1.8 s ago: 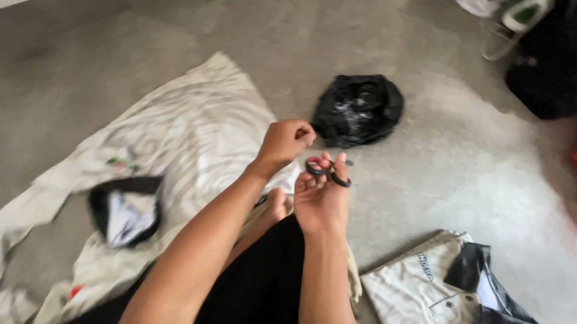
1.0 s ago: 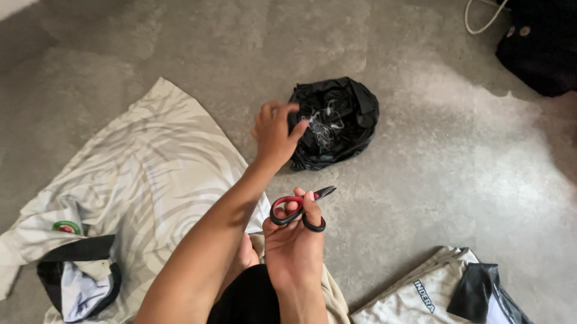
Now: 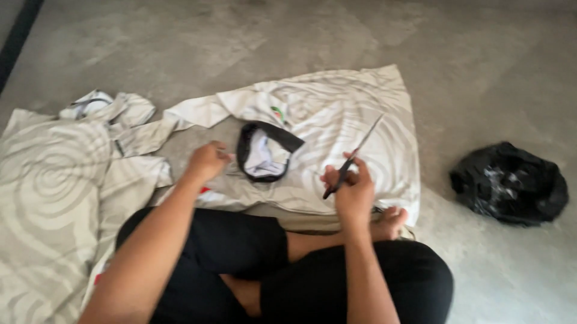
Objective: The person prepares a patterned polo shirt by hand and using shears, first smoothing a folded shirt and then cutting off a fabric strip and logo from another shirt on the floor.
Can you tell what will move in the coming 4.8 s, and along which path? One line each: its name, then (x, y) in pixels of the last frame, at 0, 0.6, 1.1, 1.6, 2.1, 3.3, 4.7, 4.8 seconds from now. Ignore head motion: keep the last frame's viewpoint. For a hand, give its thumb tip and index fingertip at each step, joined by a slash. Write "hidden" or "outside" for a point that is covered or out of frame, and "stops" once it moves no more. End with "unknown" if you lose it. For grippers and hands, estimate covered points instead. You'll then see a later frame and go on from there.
red and black handled scissors: (350, 160) (298, 174) (289, 163) (288, 149) (297, 130) (289, 133) (295, 142) (294, 148)
left hand: (229, 156)/(224, 150) (247, 149)/(241, 144) (246, 136)/(248, 129) (247, 136)/(237, 136) (253, 130)/(252, 117) (258, 128)/(256, 122) (264, 136)/(264, 134) (262, 135)/(261, 134)
right hand: (327, 167)/(345, 154) (286, 186)/(298, 171) (276, 172)/(292, 157) (287, 160)/(290, 143) (291, 144)/(299, 124) (279, 147)/(300, 115) (279, 158)/(299, 132) (278, 166)/(297, 140)

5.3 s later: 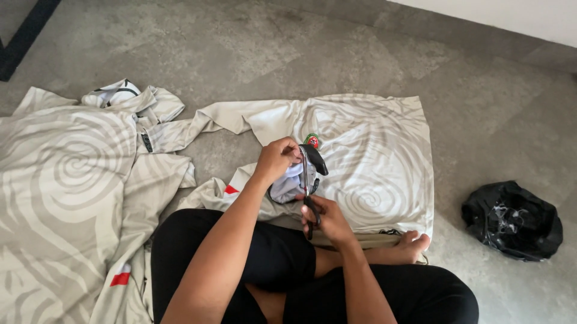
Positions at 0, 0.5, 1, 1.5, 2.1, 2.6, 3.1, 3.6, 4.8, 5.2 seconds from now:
red and black handled scissors: (307, 195) (307, 194) (307, 193) (324, 190) (415, 192) (506, 247) (520, 263) (511, 234) (320, 195) (317, 196)
left hand: (297, 153)/(300, 153) (298, 154)/(301, 154) (297, 154)/(301, 154) (296, 151)/(297, 151) (333, 178)/(335, 175) (492, 220)/(491, 216) (529, 226)/(550, 226) (484, 202)/(507, 199) (292, 151)/(297, 146) (298, 155)/(301, 153)
right hand: (297, 209)/(296, 201) (297, 206)/(297, 196) (297, 207)/(298, 195) (312, 199)/(313, 188) (404, 191)/(400, 185) (531, 245)/(508, 233) (542, 268)/(515, 251) (513, 224)/(501, 219) (311, 213)/(320, 196) (310, 216)/(319, 197)

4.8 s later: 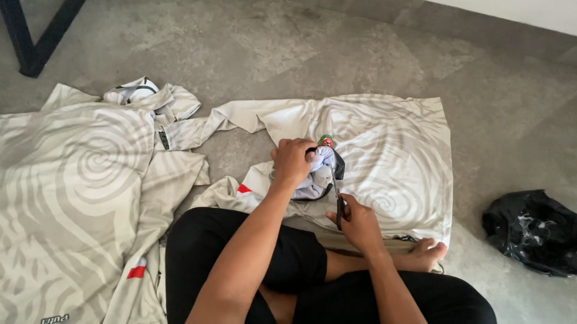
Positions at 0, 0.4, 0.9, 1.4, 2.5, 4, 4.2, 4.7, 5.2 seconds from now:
left hand: (311, 151)/(316, 146) (317, 156)/(321, 153) (315, 155)/(318, 153) (320, 158)/(322, 154) (323, 159)/(324, 158) stops
right hand: (329, 215)/(339, 197) (328, 218)/(337, 198) (328, 215)/(338, 198) (330, 216)/(339, 197) (336, 206)/(349, 190) (323, 210)/(326, 202) stops

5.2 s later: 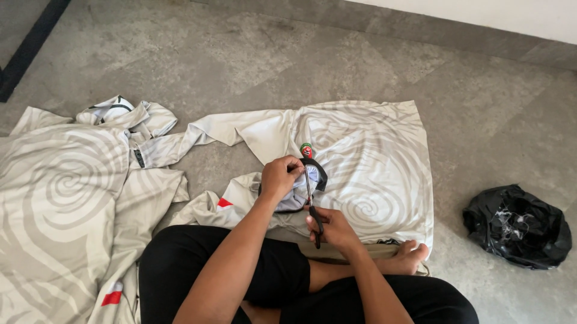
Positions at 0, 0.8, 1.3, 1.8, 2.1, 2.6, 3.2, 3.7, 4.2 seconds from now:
red and black handled scissors: (312, 208) (308, 207) (307, 208) (308, 208) (309, 207) (318, 202) (428, 225) (544, 283) (541, 269)
left hand: (302, 170)/(303, 167) (298, 166)/(299, 164) (299, 165)/(300, 163) (301, 167)/(302, 166) (303, 168)/(304, 167) (286, 157)/(289, 158) (372, 201)/(374, 205) (535, 240)/(533, 238) (538, 225)/(534, 230)
right hand: (304, 218)/(305, 210) (302, 216)/(300, 213) (302, 217)/(299, 213) (302, 214)/(299, 214) (303, 214)/(299, 215) (311, 208)/(306, 205) (432, 215)/(415, 213) (572, 287)/(540, 266) (560, 273)/(534, 256)

